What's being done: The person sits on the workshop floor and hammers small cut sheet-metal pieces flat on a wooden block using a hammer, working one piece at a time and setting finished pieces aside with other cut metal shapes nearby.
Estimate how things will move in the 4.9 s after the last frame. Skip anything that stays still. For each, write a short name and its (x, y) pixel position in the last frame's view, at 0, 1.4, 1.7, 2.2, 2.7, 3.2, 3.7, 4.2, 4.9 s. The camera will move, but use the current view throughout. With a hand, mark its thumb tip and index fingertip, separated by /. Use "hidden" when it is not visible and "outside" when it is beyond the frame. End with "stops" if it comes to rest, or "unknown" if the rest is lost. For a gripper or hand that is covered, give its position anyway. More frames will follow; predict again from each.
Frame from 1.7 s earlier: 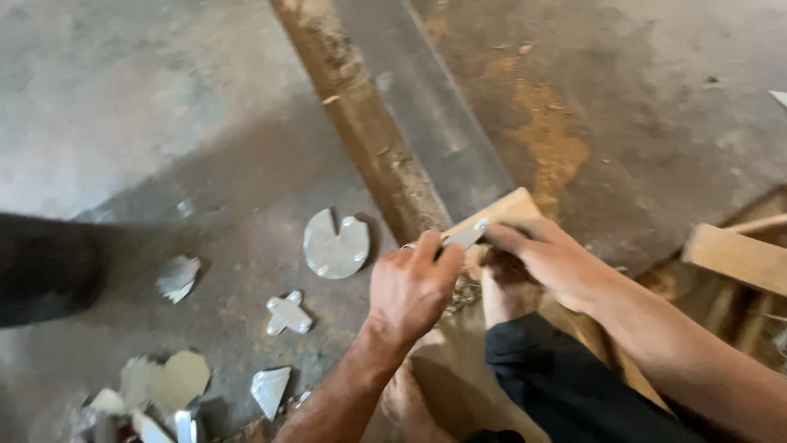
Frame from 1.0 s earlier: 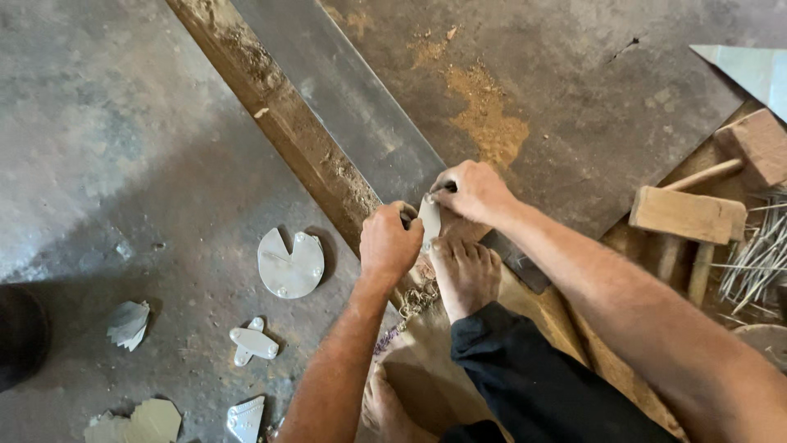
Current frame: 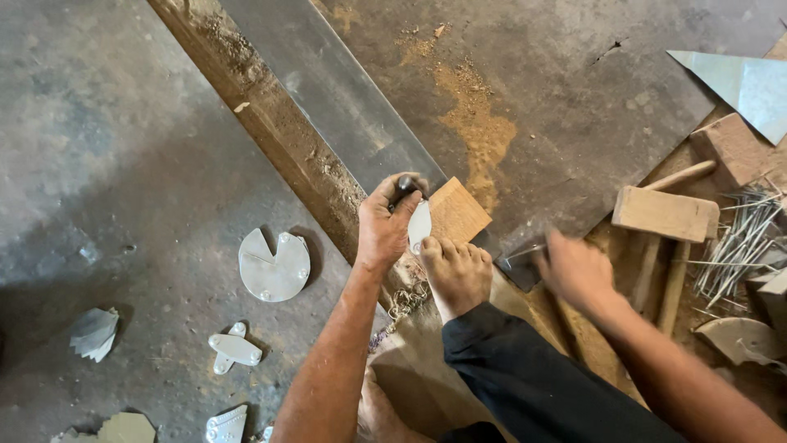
steel hammer with wooden handle: (541, 271) (484, 206) (481, 215) (490, 214) (541, 231) (564, 243) (486, 240) (533, 241) (502, 244)
dark steel punch: (403, 188) (415, 201) (417, 205) (418, 205) (423, 211) (424, 214) (417, 221) (426, 219) (411, 204)
left hand: (419, 193)/(420, 178) (430, 203)/(432, 188) (429, 205)/(431, 190) (431, 209)/(432, 193) (432, 212)/(436, 197) (434, 216)/(437, 202) (432, 221)/(436, 207) (434, 225)/(438, 211) (430, 213)/(427, 205)
right hand: (529, 256)/(545, 247) (511, 243)/(526, 247) (511, 250)/(532, 239) (513, 251)/(524, 257) (535, 264)/(538, 249) (522, 260)/(524, 274) (511, 276)/(521, 272) (532, 269)/(533, 272) (519, 276)/(528, 267)

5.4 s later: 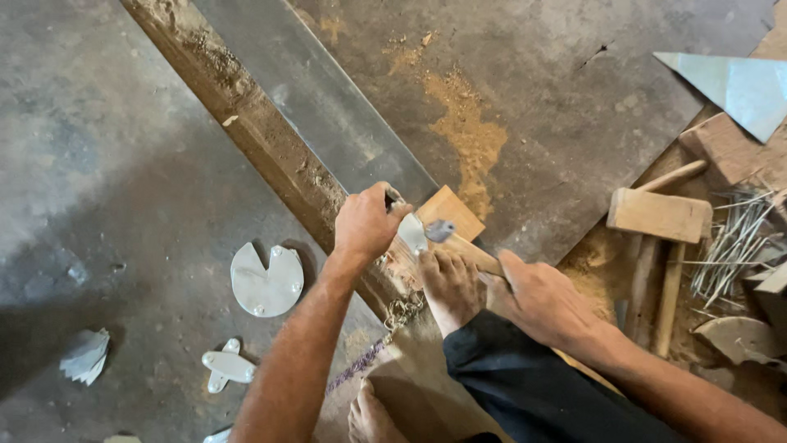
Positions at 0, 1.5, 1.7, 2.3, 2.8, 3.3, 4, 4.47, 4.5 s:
steel hammer with wooden handle: (471, 253) (566, 219) (541, 248) (468, 249) (466, 253) (483, 240) (675, 223) (677, 230) (696, 242)
dark steel punch: (391, 201) (409, 222) (413, 224) (410, 233) (411, 236) (417, 234) stops
oval sheet-metal piece: (412, 233) (392, 249) stops
left hand: (411, 207)/(396, 202) (423, 223)/(421, 211) (426, 225)/(424, 211) (427, 227)/(425, 212) (428, 233)/(426, 219) (429, 234)/(427, 222) stops
right hand: (491, 281)/(509, 274) (560, 251)/(562, 253) (523, 260)/(529, 264) (499, 266)/(513, 268) (507, 275)/(517, 273) (521, 277)/(523, 273) (599, 283)/(591, 284) (532, 286)/(529, 261) (515, 285)/(515, 264)

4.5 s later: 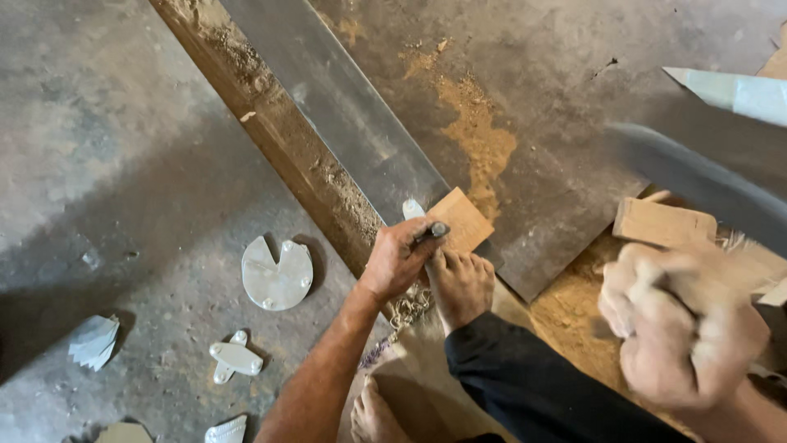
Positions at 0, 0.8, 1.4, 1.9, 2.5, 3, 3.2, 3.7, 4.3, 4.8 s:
steel hammer with wooden handle: (713, 234) (545, 274) (553, 296) (553, 296) (553, 296) (571, 236) (585, 209) (607, 195) (548, 214) (517, 227)
dark steel punch: (429, 234) (403, 206) (400, 236) (395, 185) (413, 198) (418, 204) (419, 204) (421, 204) (425, 210) (428, 217)
oval sheet-metal piece: (414, 213) (430, 227) (439, 230) (434, 240) stops
left hand: (441, 237)/(441, 226) (417, 211)/(414, 201) (420, 228)/(402, 247) (402, 193)/(403, 178) (425, 204)/(428, 192) (428, 206)/(429, 195) (430, 208)/(430, 196) (431, 209)/(432, 197) (434, 214)/(436, 200) (437, 218)/(437, 206)
right hand: (529, 281)/(528, 261) (515, 255)/(525, 227) (423, 200)/(417, 198) (428, 206)/(421, 194) (540, 287)/(557, 282) (579, 264)/(588, 273) (581, 242)/(591, 242) (565, 239)/(565, 240) (538, 258)/(539, 258) (525, 265)/(532, 267)

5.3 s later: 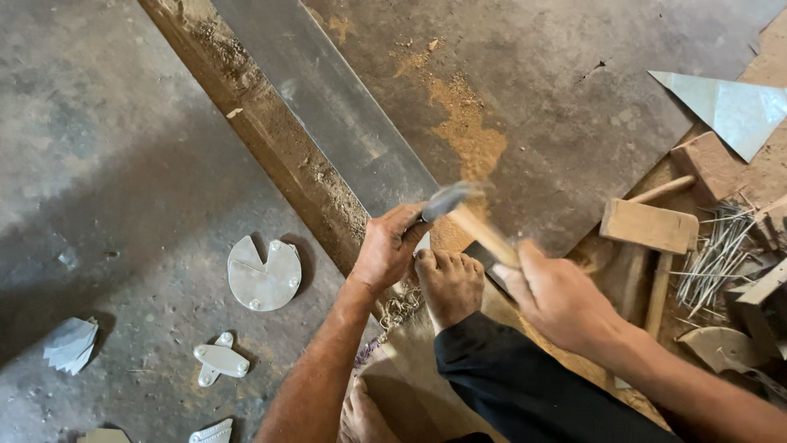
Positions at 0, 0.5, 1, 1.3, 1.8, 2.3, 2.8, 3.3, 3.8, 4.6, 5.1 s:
steel hammer with wooden handle: (477, 229) (481, 233) (482, 235) (536, 230) (608, 235) (587, 255) (640, 266) (636, 284) (562, 276) (661, 268) (613, 263)
dark steel punch: (416, 224) (416, 227) (416, 224) (415, 214) (418, 226) (420, 227) (421, 231) (422, 237) (424, 240) stops
left hand: (429, 223)/(430, 208) (432, 226)/(432, 213) (428, 223)/(428, 211) (422, 222)/(425, 206) (430, 226)/(428, 212) (430, 230)/(429, 218) (431, 236)/(430, 224) (433, 240)/(431, 234) (433, 245)/(432, 233) (431, 248)/(434, 235) (429, 252)/(434, 235)
right hand: (522, 271)/(529, 271) (513, 272)/(522, 276) (518, 276)/(527, 280) (546, 283)/(552, 278) (581, 281)/(586, 291) (561, 291)/(567, 298) (572, 301)/(572, 299) (553, 295)/(562, 294) (548, 306)/(553, 308) (594, 310)/(589, 321) (547, 307)/(551, 309)

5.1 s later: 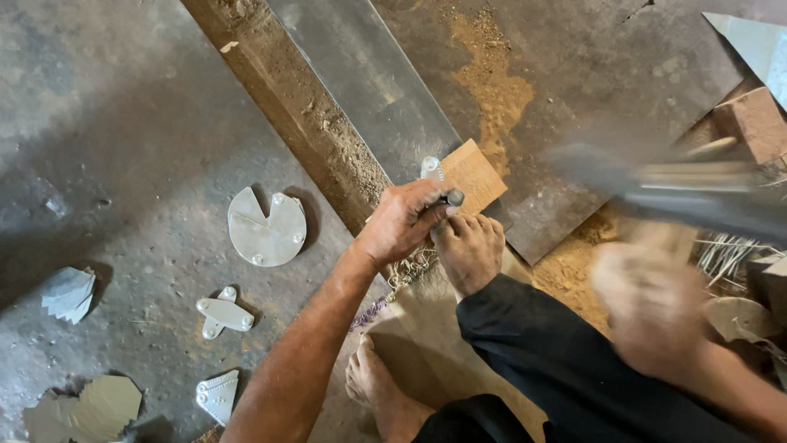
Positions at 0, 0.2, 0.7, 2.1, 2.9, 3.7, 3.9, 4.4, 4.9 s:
steel hammer with wooden handle: (664, 228) (538, 211) (544, 216) (547, 171) (538, 249) stops
dark steel punch: (445, 201) (444, 202) (437, 189) (422, 156) (467, 264) (467, 267) stops
oval sheet-metal piece: (432, 171) (432, 171) (432, 171) (435, 195) (311, 241) (162, 348) (162, 351) (151, 351) (150, 349)
left hand: (447, 210)/(454, 192) (448, 211)/(455, 194) (445, 205)/(450, 190) (437, 167)/(435, 158) (323, 248)/(327, 249) (170, 341)/(145, 330) (157, 336)/(136, 324) (167, 369)/(149, 354) (132, 351)/(132, 334)
right hand: (572, 273)/(575, 274) (573, 271)/(582, 274) (566, 267)/(571, 271) (553, 230)/(559, 246) (450, 286)/(454, 288) (450, 277)/(458, 288) (456, 278)/(462, 288) stops

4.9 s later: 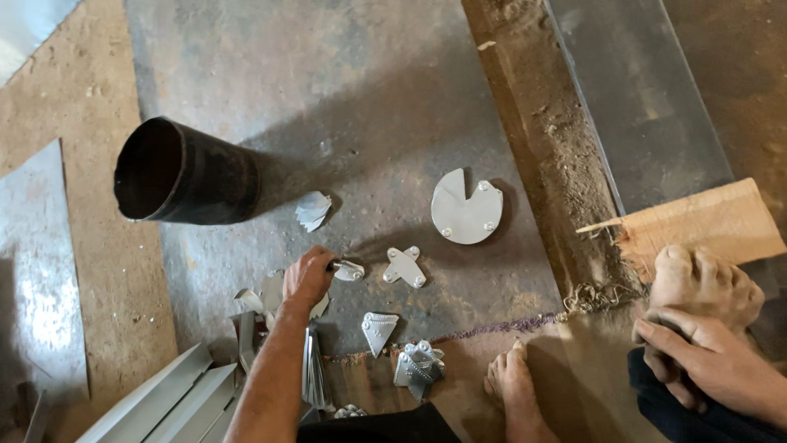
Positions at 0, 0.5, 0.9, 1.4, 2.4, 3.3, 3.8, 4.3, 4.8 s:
dark steel punch: (667, 326) (666, 332) (665, 330) (660, 327) (688, 313) (685, 305) (601, 244) (623, 213) (556, 207)
oval sheet-metal piece: (406, 267) (406, 267) (406, 267) (398, 277) (616, 327) (620, 336) (661, 246) (654, 218) (657, 219)
left hand: (336, 266)/(340, 254) (352, 280)/(347, 257) (406, 266)/(391, 242) (401, 274)/(381, 267) (587, 312)/(592, 318) (607, 323)/(642, 333) (628, 256)/(628, 251) (649, 221)/(636, 210) (570, 176)/(579, 189)
right hand: (646, 331)/(647, 342) (645, 333)/(646, 343) (638, 327)/(638, 344) (633, 329)/(633, 344) (656, 317)/(643, 302) (643, 309)/(634, 296) (681, 235)/(673, 238) (670, 193)/(670, 183) (668, 194)/(671, 186)

